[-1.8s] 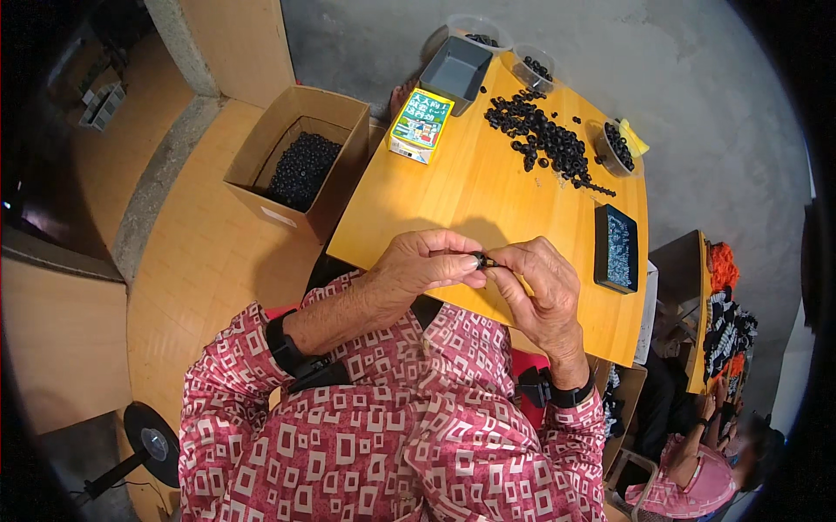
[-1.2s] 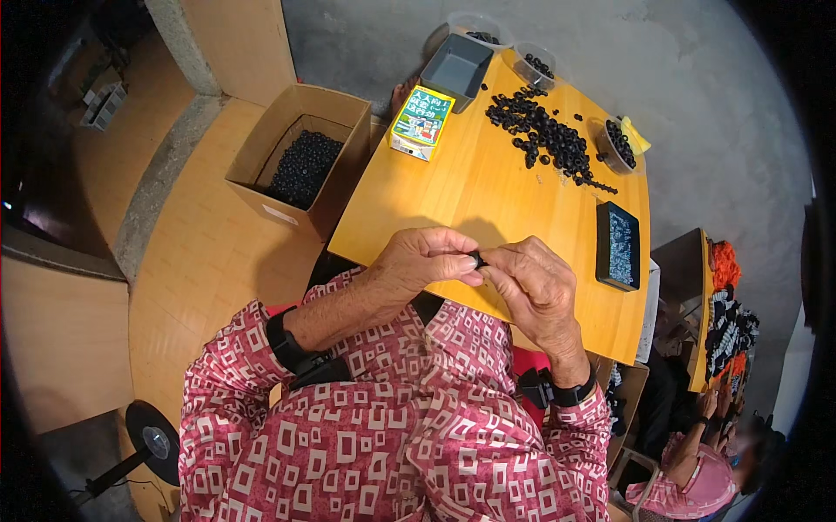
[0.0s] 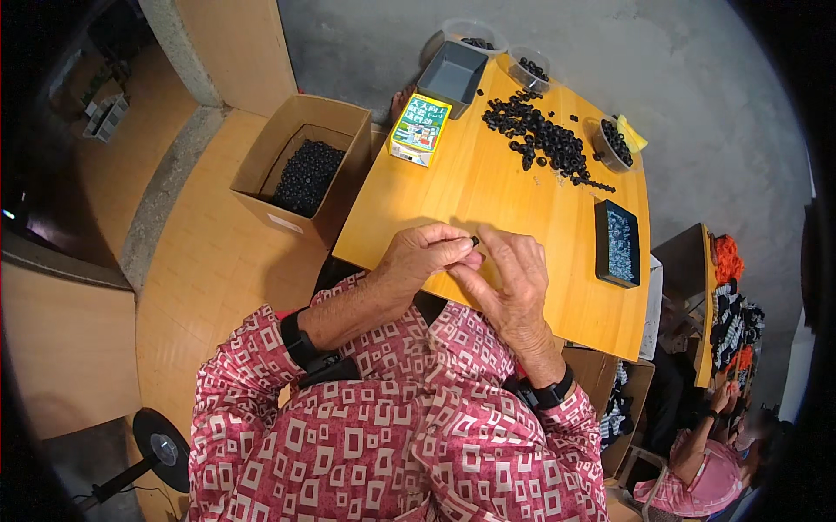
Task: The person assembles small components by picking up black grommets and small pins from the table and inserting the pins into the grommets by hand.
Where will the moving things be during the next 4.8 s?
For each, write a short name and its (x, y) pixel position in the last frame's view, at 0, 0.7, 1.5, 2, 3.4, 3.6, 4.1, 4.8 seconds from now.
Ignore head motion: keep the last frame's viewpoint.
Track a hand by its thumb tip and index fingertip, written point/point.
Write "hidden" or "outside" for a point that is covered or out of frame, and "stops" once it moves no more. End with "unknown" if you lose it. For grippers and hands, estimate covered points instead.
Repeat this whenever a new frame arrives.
black round grommet: (473, 241) (475, 253) (474, 252) (475, 245) (475, 261) (475, 267) (475, 257) (469, 259)
left hand: (466, 245)/(475, 249) (467, 249)/(473, 253) (469, 254)/(471, 252) (472, 247)/(477, 251) (467, 264)/(468, 264) (466, 267)/(468, 268) (470, 258)/(473, 257) (466, 259)/(467, 259)
right hand: (465, 264)/(484, 227) (470, 264)/(485, 241) (467, 262)/(485, 259) (464, 263)/(482, 234) (466, 270)/(481, 253) (468, 271)/(482, 260) (464, 267)/(481, 242) (461, 267)/(479, 256)

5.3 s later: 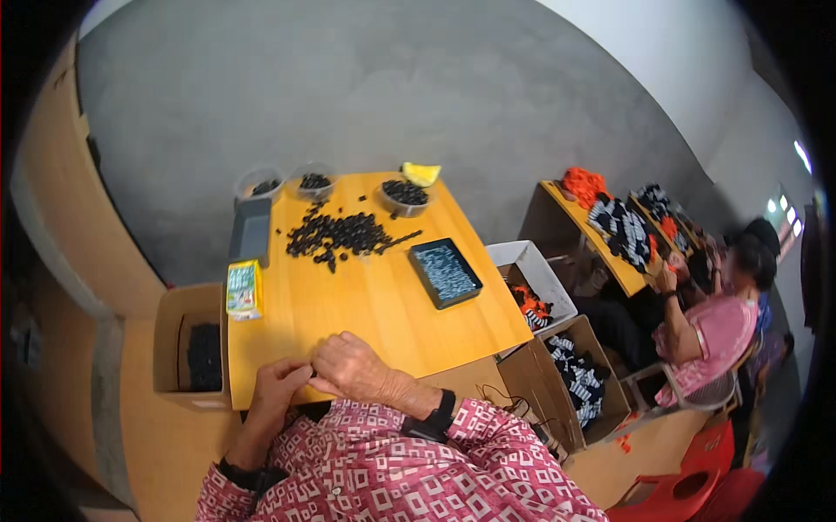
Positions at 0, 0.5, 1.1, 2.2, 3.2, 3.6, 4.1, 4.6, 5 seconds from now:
left hand: (308, 369)/(313, 368) (296, 364)/(302, 362) (311, 362)/(318, 361) (317, 362)/(322, 362) (288, 329)/(327, 323) (285, 320)/(329, 316) (298, 329)/(323, 326) (312, 343)/(323, 344) (310, 340)/(322, 342)
right hand: (317, 381)/(322, 367) (301, 378)/(311, 363) (318, 375)/(313, 350) (320, 369)/(336, 362) (302, 365)/(314, 356) (300, 365)/(309, 353) (310, 355)/(325, 349) (315, 357)/(332, 349) (316, 357)/(331, 345)

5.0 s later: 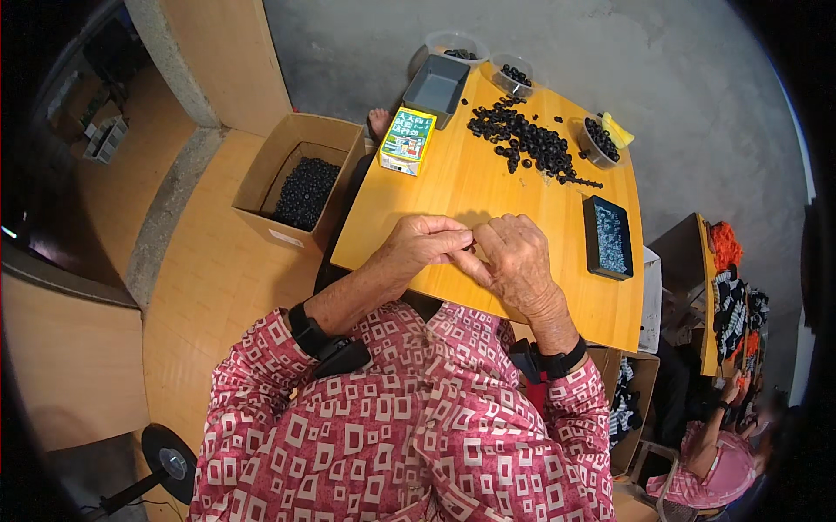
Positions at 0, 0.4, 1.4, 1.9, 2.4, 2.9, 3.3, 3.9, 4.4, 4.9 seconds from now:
black round grommet: (472, 243) (470, 241) (468, 234) (467, 230) (486, 242) (479, 247) (478, 242) (475, 246) (451, 254) (442, 261)
left hand: (466, 231)/(471, 239) (464, 229)/(469, 248) (468, 205)/(485, 224) (442, 207)/(459, 219) (473, 231)/(480, 235) (474, 242)/(478, 245) (472, 238)/(478, 244) (470, 238)/(473, 253) (462, 204)/(481, 216) (462, 199)/(494, 222)
right hand: (459, 251)/(486, 248) (461, 246)/(485, 244) (431, 264)/(447, 252) (458, 240)/(479, 235) (475, 246)/(498, 249) (467, 252)/(492, 255) (465, 251)/(488, 242) (467, 252)/(495, 254) (443, 258)/(462, 249) (436, 264)/(452, 256)

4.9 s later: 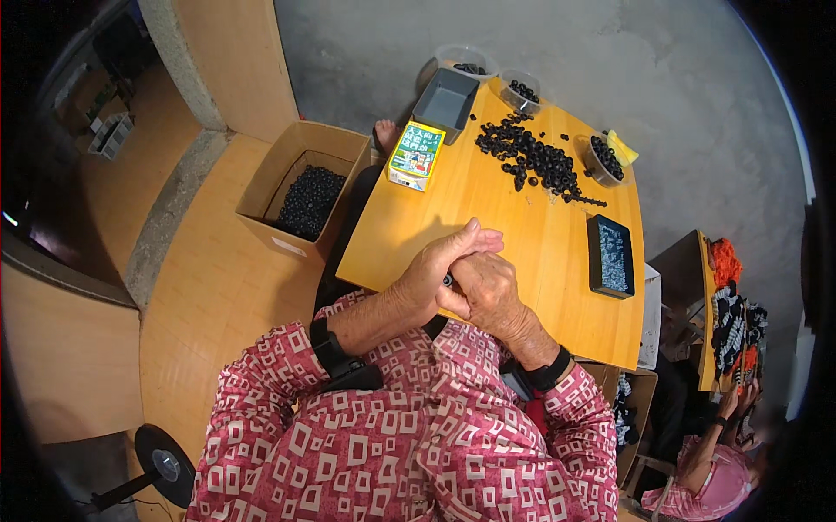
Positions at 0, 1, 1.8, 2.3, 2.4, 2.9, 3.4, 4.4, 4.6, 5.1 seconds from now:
black round grommet: (448, 279) (563, 240) (446, 200) hidden hidden hidden hidden hidden hidden hidden
left hand: (470, 219)/(499, 241) (463, 221)/(481, 235) (437, 205)/(446, 193) (291, 146)/(284, 134) (295, 158)/(292, 149) (435, 197)/(448, 193) (446, 239)/(452, 234) (446, 249)/(455, 244) stops
right hand: (441, 282)/(457, 274) (546, 236)/(566, 248) (472, 265)/(482, 228) (479, 266)/(483, 250) (480, 266)/(484, 252) (472, 265)/(475, 255) (466, 259)/(469, 250) (469, 253)/(469, 247) (466, 256)/(467, 249) (463, 250)/(467, 247)

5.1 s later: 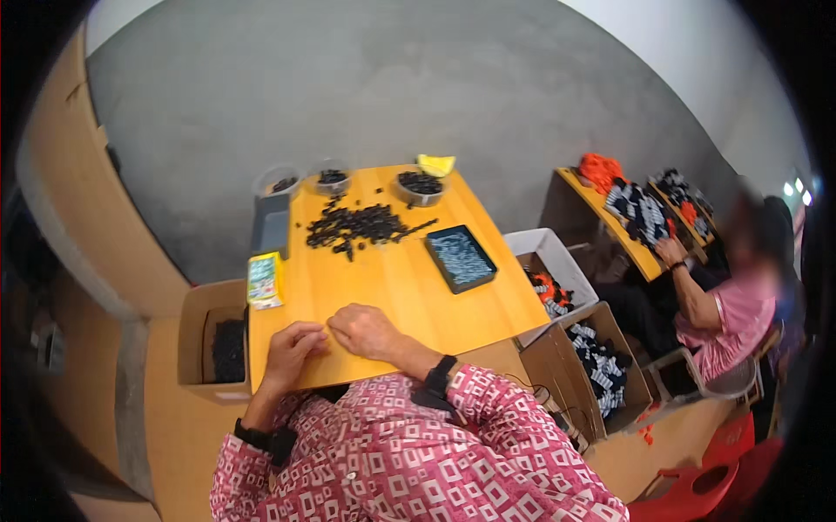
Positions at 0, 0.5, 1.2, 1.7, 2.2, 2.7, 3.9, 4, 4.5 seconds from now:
black round grommet: (361, 245) (361, 245) (358, 246) (326, 286) (313, 327) (316, 333) (325, 335) (324, 336) (330, 340)
left hand: (314, 337)/(320, 333) (312, 337)/(318, 333) (319, 340)/(325, 336) (303, 324)/(314, 320) (310, 328)/(321, 325) (314, 333)/(324, 327) (318, 335)/(330, 328) (319, 335)/(329, 329) (324, 339)/(332, 332)
right hand: (333, 330)/(335, 327) (335, 336)/(339, 333) (365, 245)/(363, 240) (337, 292)/(331, 281) (325, 335)/(316, 320) (405, 280)/(403, 269) (401, 287)/(402, 283) stops

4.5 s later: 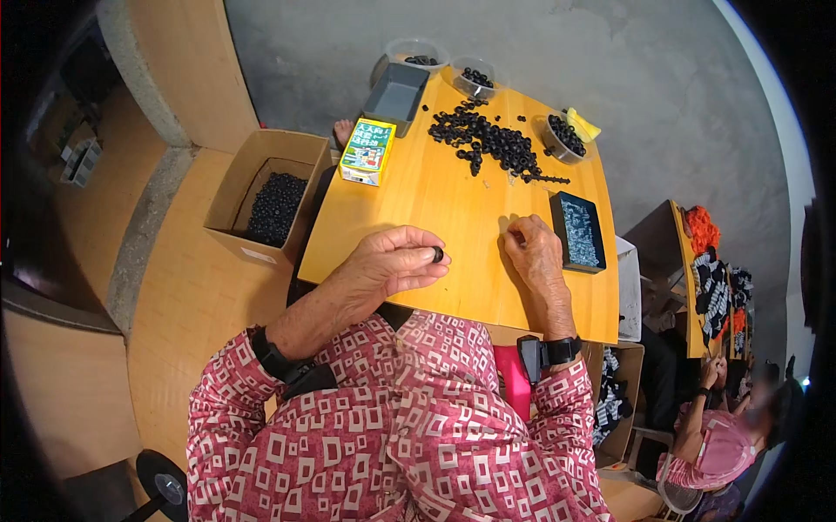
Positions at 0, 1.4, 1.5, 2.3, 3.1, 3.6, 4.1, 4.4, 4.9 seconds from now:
black round grommet: (436, 254) (435, 267) (432, 260) (432, 268) (421, 253) stops
small black plastic insert: (474, 171) (474, 171) (474, 171) (474, 171) (474, 171) (475, 167) (468, 217) (465, 237) hidden
small thin metal pin: (508, 234) (445, 270) (445, 273) (437, 271) hidden hidden hidden hidden hidden
left hand: (428, 249)/(437, 245) (427, 263)/(436, 258) (425, 259)/(436, 254) (428, 268)/(435, 259) (418, 254)/(426, 247) (414, 248)/(421, 243) stops
right hand: (511, 233)/(515, 231) (443, 280)/(447, 263) (448, 280)/(453, 263) (437, 281)/(443, 267) (436, 275)/(433, 249) (479, 173)/(483, 167) (470, 215)/(474, 211) (466, 240)/(463, 222) (466, 239)/(466, 234)

